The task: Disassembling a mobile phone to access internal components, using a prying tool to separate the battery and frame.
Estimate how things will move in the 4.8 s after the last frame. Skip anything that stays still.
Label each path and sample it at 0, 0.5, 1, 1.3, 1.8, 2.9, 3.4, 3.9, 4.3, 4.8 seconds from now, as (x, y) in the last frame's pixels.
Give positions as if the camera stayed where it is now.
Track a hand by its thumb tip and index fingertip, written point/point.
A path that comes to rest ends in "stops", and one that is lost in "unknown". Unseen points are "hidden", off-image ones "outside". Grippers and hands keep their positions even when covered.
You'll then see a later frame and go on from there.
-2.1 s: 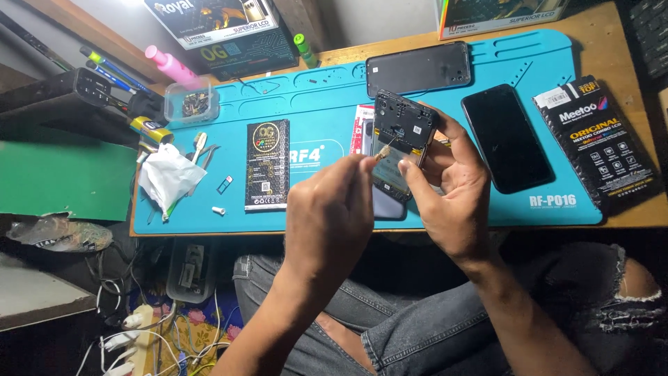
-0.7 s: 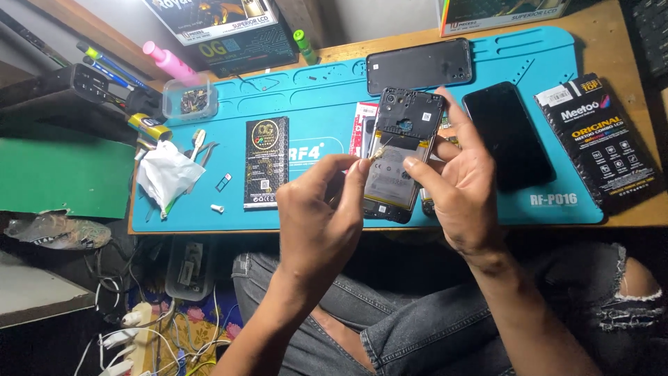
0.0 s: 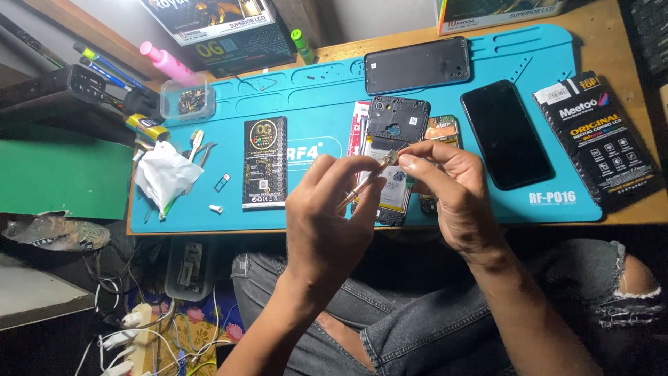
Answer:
opened smartphone with exposed battery: (392, 155) (392, 156) (395, 154) (398, 150) (394, 153) (395, 149) (393, 151) (395, 144) stops
small copper-colored screwdriver: (371, 178) (371, 178) (368, 186) (369, 184) (361, 170) (340, 160) (344, 160) (344, 160) (351, 164) (354, 164)
left hand: (379, 179)/(376, 172) (375, 177)/(376, 169) (380, 186)/(376, 182) (382, 184)/(377, 178) (367, 174)/(362, 173) (341, 170)/(343, 169) (345, 171)/(347, 171) (344, 171)/(349, 170) (348, 171)/(355, 172) (352, 174)/(358, 177)
right hand: (405, 160)/(396, 160) (399, 159)/(396, 164) (414, 152)/(401, 152) (414, 150)/(400, 152) (424, 155)/(421, 92) (402, 158)/(407, 106) (395, 162)/(406, 109) (418, 157)/(421, 100) (412, 171)/(426, 95) (404, 172)/(416, 95)

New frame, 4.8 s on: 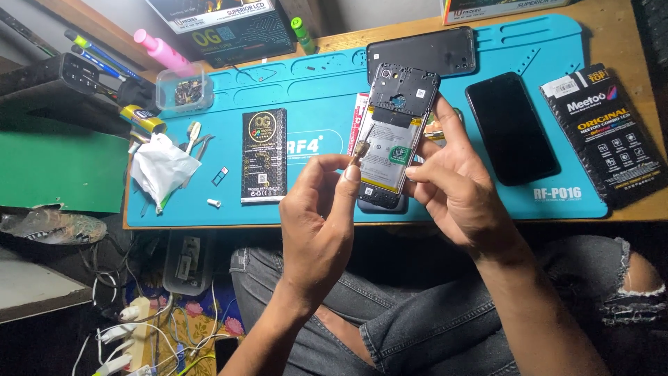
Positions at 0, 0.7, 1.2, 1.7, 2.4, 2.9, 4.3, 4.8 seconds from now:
small copper-colored screwdriver: (356, 159) (348, 164) (343, 168) (318, 182) (323, 182) stops
left hand: (355, 169)/(360, 172) (347, 169)/(354, 173) (341, 176)/(350, 173) (336, 179)/(329, 172) (344, 180)/(343, 168) (346, 183)/(344, 169) stops
right hand: (407, 167)/(420, 87) (418, 149)/(418, 86) (417, 141)/(412, 98) (398, 165)/(409, 100) (399, 170)/(412, 97) (407, 164)/(423, 100) (419, 147)/(416, 103) (413, 160)/(422, 102)

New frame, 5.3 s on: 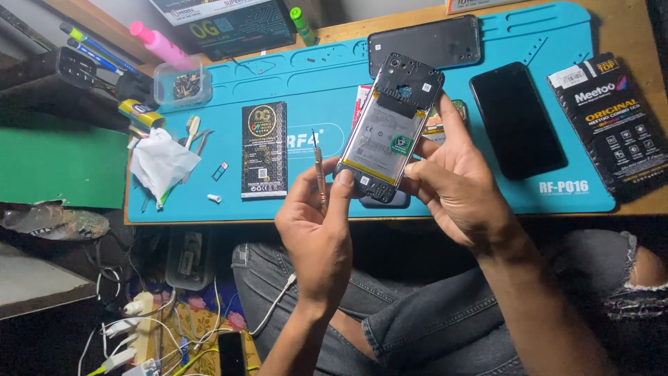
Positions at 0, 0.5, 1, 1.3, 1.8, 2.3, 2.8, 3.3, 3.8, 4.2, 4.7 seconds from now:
opened smartphone with exposed battery: (390, 126) (399, 119) (403, 115) (403, 116) (401, 116) (396, 120) stops
small copper-colored screwdriver: (320, 173) (342, 177) (341, 176) (341, 177) (341, 176) (336, 175) (334, 174) (331, 174) (337, 174) stops
left hand: (346, 176)/(344, 161) (375, 190)/(340, 146) (382, 185)/(336, 145) (382, 185)/(336, 145) (381, 181)/(339, 149) (376, 182)/(337, 154) (377, 181)/(336, 156) (376, 181)/(335, 158) (376, 179)/(336, 160) (375, 179)/(335, 160) (370, 184)/(337, 158)
right hand: (403, 166)/(430, 84) (396, 170)/(438, 79) (397, 169)/(449, 88) (395, 172)/(449, 86) (391, 173)/(449, 89) (391, 177)/(434, 85) (385, 177)/(433, 85) (384, 183)/(432, 87) (380, 184)/(430, 84) (384, 184)/(433, 86) (393, 170)/(432, 85)

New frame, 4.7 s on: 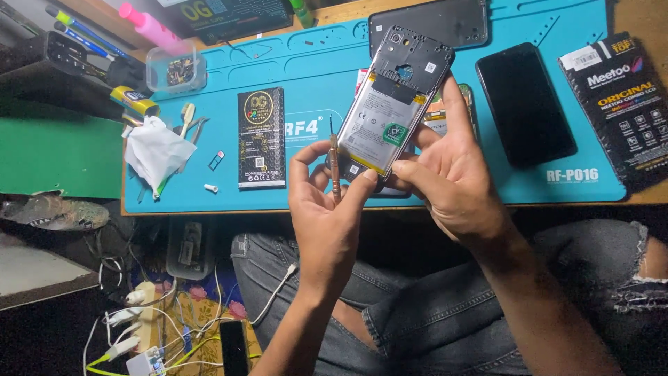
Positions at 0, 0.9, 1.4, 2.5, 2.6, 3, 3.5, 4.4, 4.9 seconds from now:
opened smartphone with exposed battery: (395, 104) (395, 104) (396, 104) (397, 104) (397, 104) (398, 103) (402, 102) (436, 75) (434, 77)
small copper-colored screwdriver: (335, 162) (334, 162) (337, 164) (341, 163) (340, 163) (342, 163) (352, 158) (372, 126) (372, 128)
left hand: (369, 173)/(335, 146) (371, 174)/(335, 148) (373, 174)/(334, 147) (374, 170)/(339, 143) (375, 172)/(338, 144) (375, 171)/(338, 142) (382, 167)/(348, 138) (414, 144)/(374, 104) (409, 148)/(373, 104)
right hand: (393, 159)/(436, 67) (390, 169)/(436, 64) (391, 171)/(434, 62) (391, 167)/(436, 65) (391, 168)/(437, 65) (391, 171)/(432, 66) (397, 168)/(438, 62) (418, 140)/(496, 51) (416, 141)/(490, 53)

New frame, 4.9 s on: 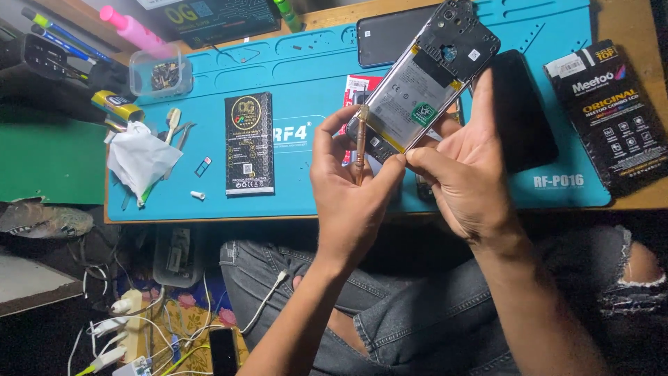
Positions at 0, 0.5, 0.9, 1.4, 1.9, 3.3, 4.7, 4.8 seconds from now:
opened smartphone with exposed battery: (423, 85) (424, 86) (425, 88) (425, 90) (423, 95) (416, 93) (410, 108) (410, 106)
small copper-colored screwdriver: (361, 136) (364, 138) (364, 141) (361, 141) (360, 143) (339, 149) (338, 166) (345, 166)
left hand: (399, 156)/(362, 111) (399, 160)/(363, 109) (400, 161)/(363, 106) (398, 165)/(360, 106) (396, 164)/(360, 110) (389, 159)/(354, 112) (386, 177)/(345, 125) (388, 176)/(343, 126)
right hand: (405, 149)/(478, 60) (408, 150)/(476, 65) (405, 151)/(477, 63) (405, 153)/(474, 64) (402, 156)/(472, 68) (394, 160)/(460, 64) (443, 126)/(444, 95) (427, 136)/(446, 93)

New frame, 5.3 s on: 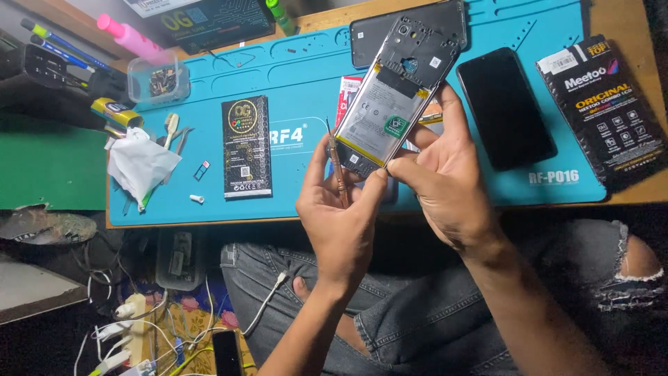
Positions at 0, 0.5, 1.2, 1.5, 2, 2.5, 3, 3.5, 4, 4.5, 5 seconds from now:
opened smartphone with exposed battery: (397, 98) (415, 100) (380, 130) (384, 131) (381, 135) (391, 143) (391, 139) (385, 140) (391, 140) (401, 142) (396, 141)
small copper-colored screwdriver: (337, 167) (349, 177) (355, 169) (351, 164) (346, 134) (327, 124) (319, 122) (318, 120) (323, 120) (339, 115) (324, 125)
left hand: (380, 169)/(335, 129) (364, 171)/(340, 139) (349, 176)/(364, 168) (350, 177)/(353, 164) (341, 144)/(344, 133) (320, 132)/(331, 128) (311, 129)/(320, 130) (314, 135)/(310, 129) (304, 128)/(310, 120) (339, 120)/(312, 148) (338, 122)/(320, 120)
right hand: (386, 160)/(414, 77) (428, 122)/(438, 74) (383, 142)/(375, 124) (388, 137)/(392, 91) (388, 142)/(386, 98) (396, 138)/(390, 98) (395, 138)/(398, 97) (394, 143)/(393, 97) (399, 144)/(399, 91) (410, 146)/(413, 90) (405, 146)/(407, 95)

